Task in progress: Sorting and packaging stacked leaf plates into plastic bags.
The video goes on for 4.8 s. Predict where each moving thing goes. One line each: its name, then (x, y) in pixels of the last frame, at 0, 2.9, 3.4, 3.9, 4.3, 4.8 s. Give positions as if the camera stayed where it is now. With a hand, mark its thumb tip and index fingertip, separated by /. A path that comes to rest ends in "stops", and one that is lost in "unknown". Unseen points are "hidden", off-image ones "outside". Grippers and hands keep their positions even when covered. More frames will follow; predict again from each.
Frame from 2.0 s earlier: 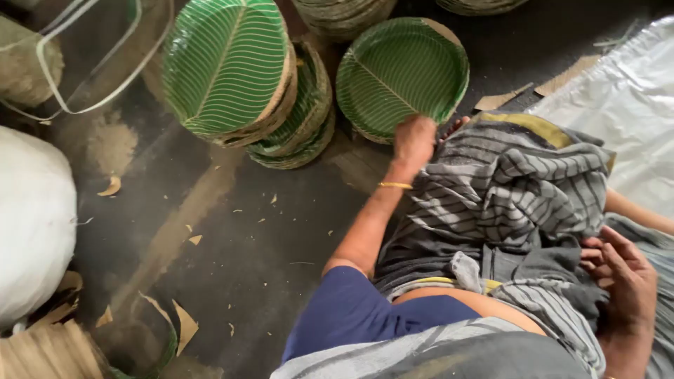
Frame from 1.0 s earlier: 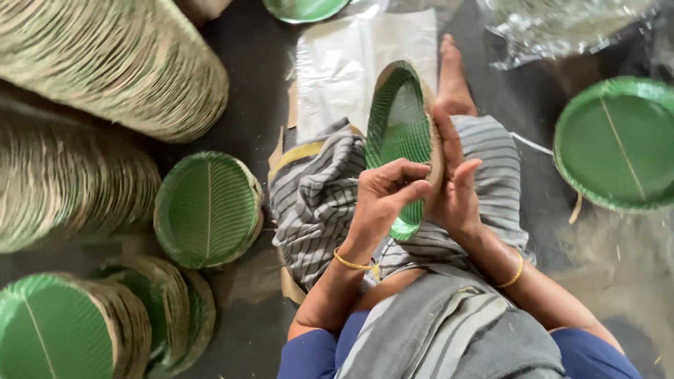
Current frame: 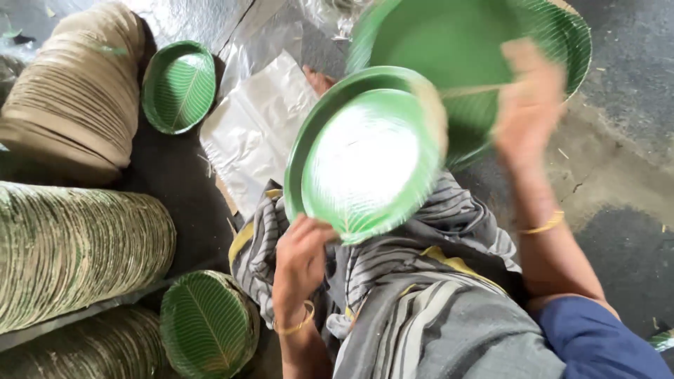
green leaf plate with brown edge: (364, 155) (354, 195) stops
stack of green leaf plates: hidden outside outside (190, 348) (219, 319) (238, 287)
left hand: (325, 244)/(334, 232) outside outside (223, 363)/(214, 376) (257, 336)/(250, 345) (242, 371)/outside

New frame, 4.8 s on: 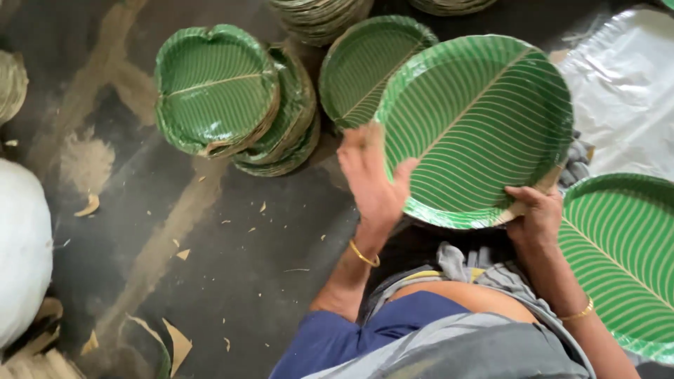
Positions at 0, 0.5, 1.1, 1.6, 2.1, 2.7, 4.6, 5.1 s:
green leaf plate: hidden hidden outside outside outside outside (405, 126) (378, 117)
stack of green leaf plates: (474, 132) (475, 130) outside hidden hidden outside hidden hidden
stack of dented leaf plates: (217, 89) (217, 89) (217, 89) (217, 89) (217, 89) (217, 89) (217, 89) (226, 149)
left hand: (421, 171)/(394, 136) (392, 162)/(393, 151) (408, 135)/(416, 128) (370, 152)/(372, 146) (372, 151)/(370, 143) outside (411, 181)/(411, 176) (267, 172)/(261, 159)
right hand: (509, 191)/(522, 165) (521, 214)/(515, 190) outside unknown

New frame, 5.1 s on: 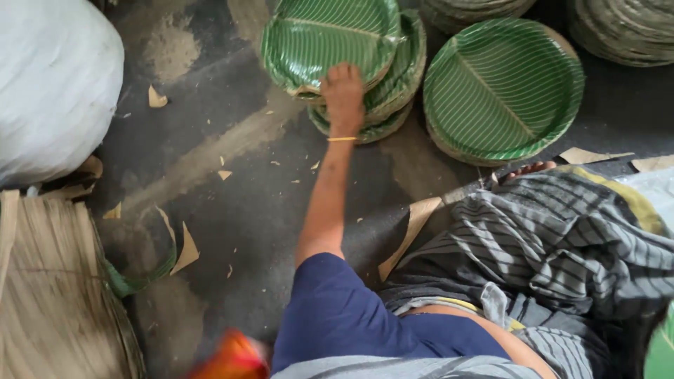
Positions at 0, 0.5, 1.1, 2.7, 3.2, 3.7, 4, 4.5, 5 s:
stack of dented leaf plates: (331, 40) (638, 12) outside hidden hidden hidden outside stops
stack of dented leaf plates: (398, 76) (398, 76) (398, 76) (398, 76) (347, 43) (474, 47) (658, 224) outside outside
left hand: (353, 87)/(354, 70) (530, 116)/(509, 107) outside (369, 107)/(379, 118) (344, 85)/(345, 86) (400, 129)/(401, 116) (467, 189)/(484, 168) (549, 234)/(569, 214) (502, 215)/(518, 200)

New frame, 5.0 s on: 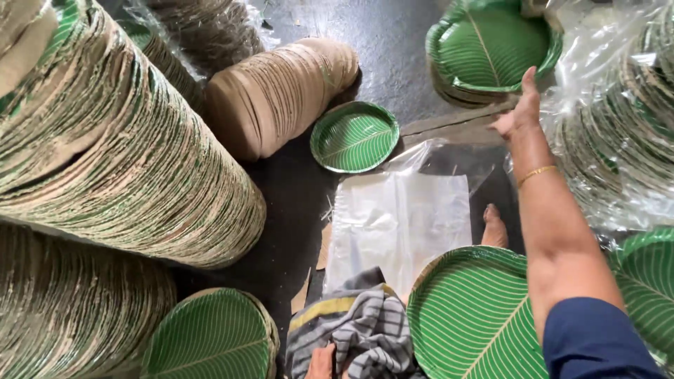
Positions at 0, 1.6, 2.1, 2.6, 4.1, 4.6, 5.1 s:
green leaf plate with brown edge: (479, 321) (479, 321) (479, 321) (479, 321) (528, 362) (468, 326) (471, 337)
stack of dented leaf plates: hidden outside outside (250, 362) outside stops
left hand: (344, 362)/(334, 344) outside outside outside outside/(455, 373) outside outside

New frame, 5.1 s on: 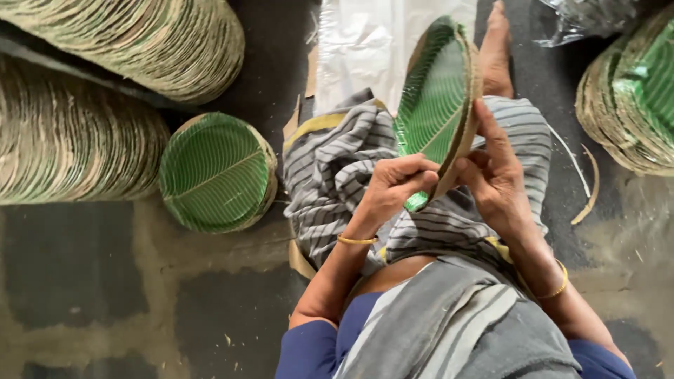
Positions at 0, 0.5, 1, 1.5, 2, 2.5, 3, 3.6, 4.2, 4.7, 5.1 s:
green leaf plate with brown edge: (439, 114) (472, 129) (462, 126) (462, 126) (462, 126) (462, 126) (462, 126) hidden hidden hidden hidden
crumpled green leaf plate: outside outside outside (663, 72) (669, 72) outside (507, 91) (489, 125) (481, 123) stops
left hand: (436, 180)/(439, 174) (512, 161)/(521, 147) (607, 128)/(615, 127) (600, 124)/(604, 116) (608, 109)/(622, 105) outside (510, 159)/(503, 156) (531, 165)/(530, 115) (543, 159)/(540, 108) stops
right hand: (461, 163)/(484, 104) (525, 162)/(570, 115) (545, 171)/(570, 142) (601, 154)/(615, 140) (609, 147)/(657, 127) (590, 139)/(643, 125) (575, 141)/(569, 143) (538, 151)/(552, 144) (557, 135)/(572, 129) (559, 133)/(579, 119) (558, 112)/(574, 119)

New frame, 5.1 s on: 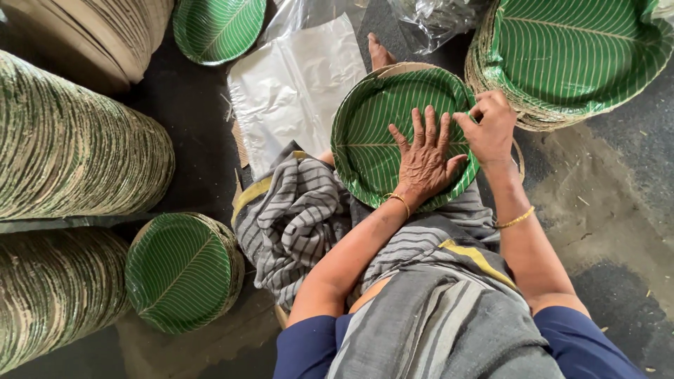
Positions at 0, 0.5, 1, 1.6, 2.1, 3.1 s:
crumpled green leaf plate: (405, 138) (411, 132) (410, 132) (406, 135) (410, 134) (417, 129)
left hand: (465, 156)/(444, 114) (469, 157)/(443, 114) (463, 161)/(443, 118) (459, 165)/(437, 119) (463, 165)/(442, 118) (450, 166)/(434, 122)
right hand: (459, 114)/(474, 116) (477, 124)/(491, 128) (474, 137)/(477, 146) (468, 138)/(472, 151) (471, 140)/(478, 149) (479, 98)/(487, 98)

